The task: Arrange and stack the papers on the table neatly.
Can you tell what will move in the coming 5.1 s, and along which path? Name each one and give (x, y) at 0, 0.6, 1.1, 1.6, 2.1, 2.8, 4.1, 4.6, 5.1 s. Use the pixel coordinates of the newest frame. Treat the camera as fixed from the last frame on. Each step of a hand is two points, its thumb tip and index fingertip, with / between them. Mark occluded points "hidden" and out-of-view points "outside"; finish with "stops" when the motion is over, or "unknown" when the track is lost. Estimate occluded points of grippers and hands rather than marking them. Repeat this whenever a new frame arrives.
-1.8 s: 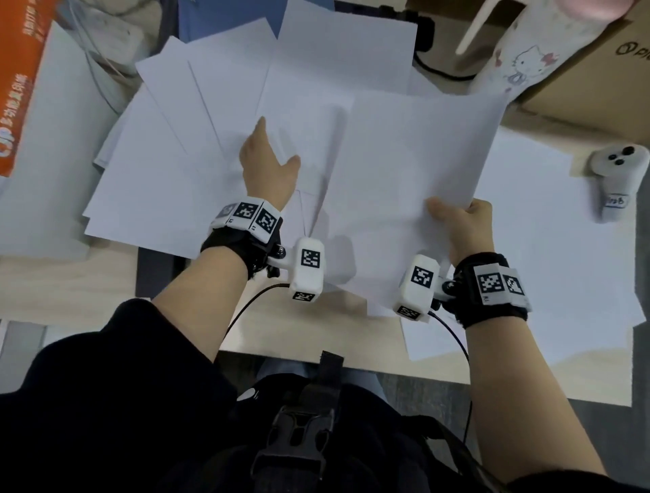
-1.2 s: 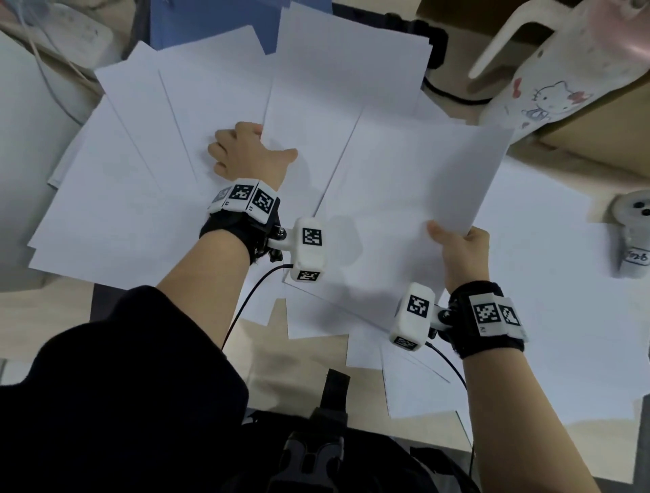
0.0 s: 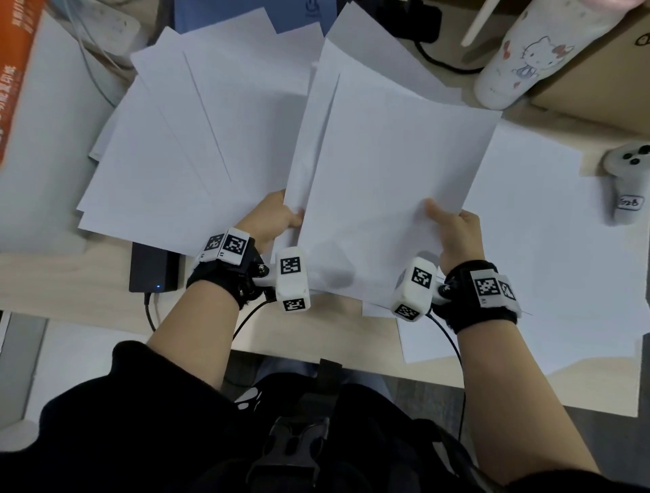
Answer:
stack of white paper: (391, 188) (385, 186) (411, 150) (406, 236) (404, 246) (398, 257) (413, 214) (358, 165) (343, 184)
left hand: (308, 221)/(316, 206) (318, 210)/(318, 196) (303, 189)/(289, 161) (331, 247)/(329, 218) (339, 241)/(335, 209) (346, 234)/(332, 185) (350, 104)/(332, 133) (278, 126)/(260, 104) (237, 181)/(185, 171)
right hand: (421, 203)/(420, 210) (423, 208)/(437, 192) (434, 212)/(448, 192) (431, 257)/(461, 244) (428, 279)/(456, 262) (430, 288)/(458, 263) (428, 228)/(452, 195) (382, 190)/(395, 183) (358, 183)/(370, 179)

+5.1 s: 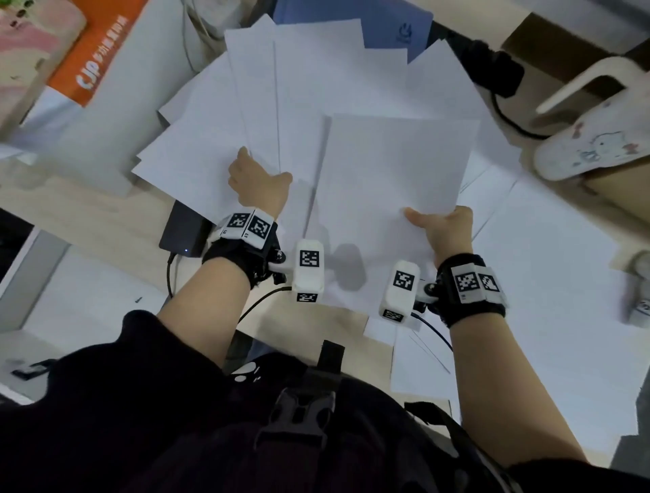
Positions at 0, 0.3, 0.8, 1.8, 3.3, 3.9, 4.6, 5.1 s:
stack of white paper: (384, 208) (382, 205) (389, 209) (429, 213) (519, 129) (556, 132) (606, 117) (535, 168)
loose white paper sheets: (300, 102) (300, 97) (329, 71) (333, 48) outside outside outside (399, 10)
left hand: (286, 175)/(242, 152) (289, 159)/(261, 148) (297, 158)/(301, 135) (301, 170)/(309, 156) (370, 53)/(403, 74) (378, 106)/(388, 124) outside (349, 124)/(378, 115)
right hand: (399, 212)/(412, 212) (399, 207)/(413, 211) (410, 214)/(416, 216) (455, 243)/(471, 228) (550, 176)/(557, 171) (580, 190)/(588, 195) (597, 193)/(626, 213) (554, 236)/(554, 236)

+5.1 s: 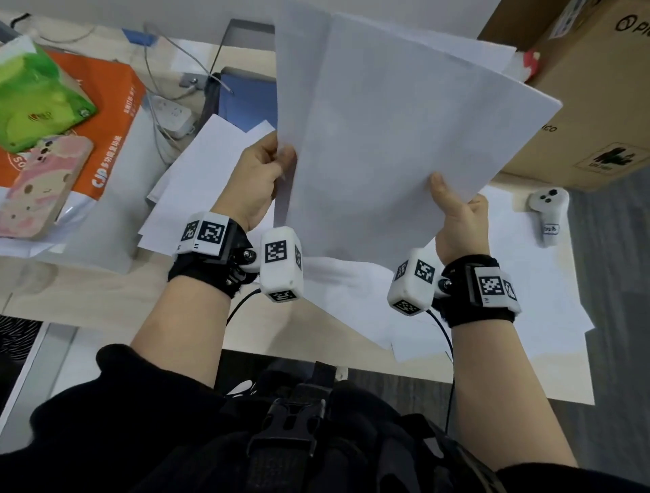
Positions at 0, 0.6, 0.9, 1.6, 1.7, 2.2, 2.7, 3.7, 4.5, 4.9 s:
stack of white paper: (401, 142) (407, 181) (389, 228) (390, 237) (393, 240) (395, 248) (390, 240) (320, 218) (329, 208) (356, 202)
loose white paper sheets: (198, 178) (198, 178) (198, 178) (198, 178) (198, 178) (198, 178) (198, 178) (214, 178) (229, 151) (243, 111)
left hand: (292, 153)/(308, 141) (323, 192)/(325, 172) (334, 233)/(330, 214) (355, 221)/(345, 199) (353, 220)/(346, 203) (348, 240)/(349, 227) (343, 246)/(343, 237) (232, 229)/(230, 231) (231, 184)/(231, 176) (229, 160)/(231, 147)
right hand: (430, 176)/(429, 176) (435, 218)/(452, 207) (411, 256)/(419, 242) (411, 258)/(432, 237) (417, 258)/(434, 240) (411, 259)/(428, 245) (399, 256)/(414, 241) (341, 217)/(344, 221) (347, 215)/(349, 219) (372, 216)/(380, 216)

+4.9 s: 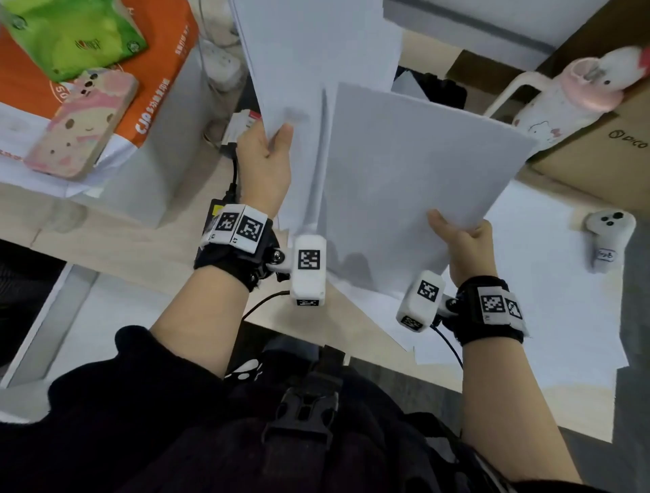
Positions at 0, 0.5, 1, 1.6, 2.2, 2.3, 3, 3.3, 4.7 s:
stack of white paper: (411, 193) (472, 226) (484, 229) (463, 227) (459, 229) (453, 237) (468, 249) (471, 253) (454, 268)
loose white paper sheets: (310, 71) (498, 117) (537, 156) hidden hidden hidden hidden hidden hidden
left hand: (287, 126)/(291, 111) (356, 180)/(364, 176) (362, 231)/(392, 217) (390, 225)/(394, 203) (400, 242)/(405, 213) (399, 234)/(402, 208) (454, 194)/(430, 173) (463, 160)/(447, 174) (413, 234)/(421, 215)
right hand: (428, 213)/(435, 213) (493, 259)/(494, 246) (510, 261)/(520, 263) (486, 262)/(496, 261) (476, 263)/(517, 239) (481, 260)/(495, 245) (491, 267)/(505, 253) (493, 266)/(507, 253) (570, 243)/(562, 287)

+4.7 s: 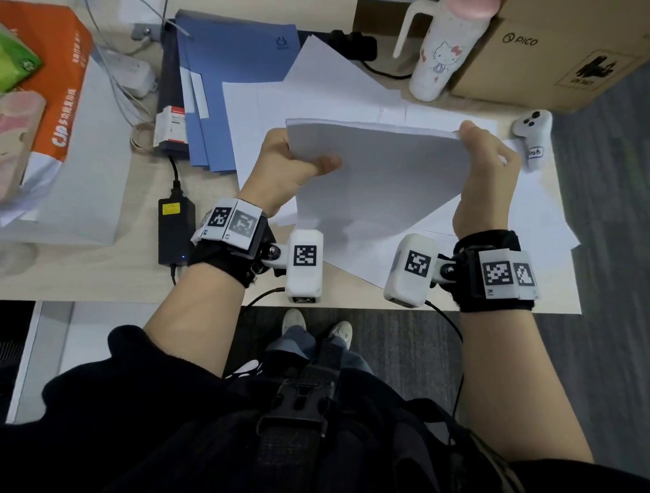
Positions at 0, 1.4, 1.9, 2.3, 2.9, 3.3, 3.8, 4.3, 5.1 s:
stack of white paper: (378, 178) (381, 178) (362, 182) (360, 189) (357, 180) (348, 127) (384, 142) (402, 139) (349, 229)
loose white paper sheets: (259, 117) (259, 117) (273, 103) (274, 86) (254, 73) (209, 28) (220, 56) (240, 77) (271, 191)
left hand: (339, 162)/(336, 139) (305, 174)/(287, 163) (276, 177)/(256, 182) (287, 175)/(278, 173) (242, 165)/(236, 166) (205, 131)/(199, 127) (197, 138)/(191, 133) (213, 160)/(202, 156) (282, 255)/(272, 251)
right hand: (461, 121)/(463, 159) (401, 197)/(406, 195) (378, 190)/(384, 188) (381, 197)/(385, 193) (380, 185)/(381, 186) (371, 152)/(373, 148) (402, 165)/(412, 164) (419, 167)/(423, 165) (378, 240)/(382, 237)

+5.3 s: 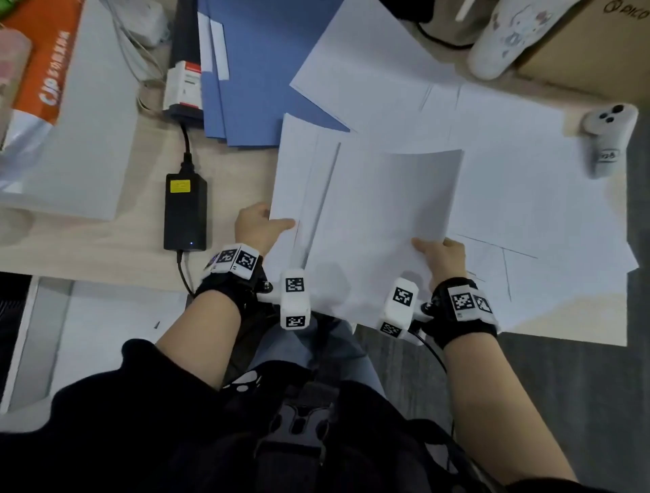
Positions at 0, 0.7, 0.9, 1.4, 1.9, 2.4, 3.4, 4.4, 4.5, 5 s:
stack of white paper: (378, 232) (362, 219) (377, 192) (414, 123) (406, 142) (401, 151) (403, 166) (384, 178) (383, 180) (376, 190)
loose white paper sheets: (303, 188) (297, 165) (306, 103) outside hidden hidden hidden hidden hidden hidden
left hand: (301, 223)/(288, 217) (312, 217)/(305, 197) (314, 204)/(310, 180) (309, 144)/(298, 118) (322, 162)/(322, 138) (326, 115)/(328, 112) (316, 35)/(289, 92) (312, 56)/(319, 78) (304, 70)/(321, 84) (332, 155)/(312, 141)
right hand: (410, 244)/(412, 241) (401, 233)/(399, 236) (401, 218)/(405, 214) (430, 175)/(444, 157) (430, 175)/(451, 157) (427, 176)/(443, 157) (544, 70)/(557, 155) (491, 95)/(489, 121) (481, 114)/(481, 123) (513, 92)/(500, 144)

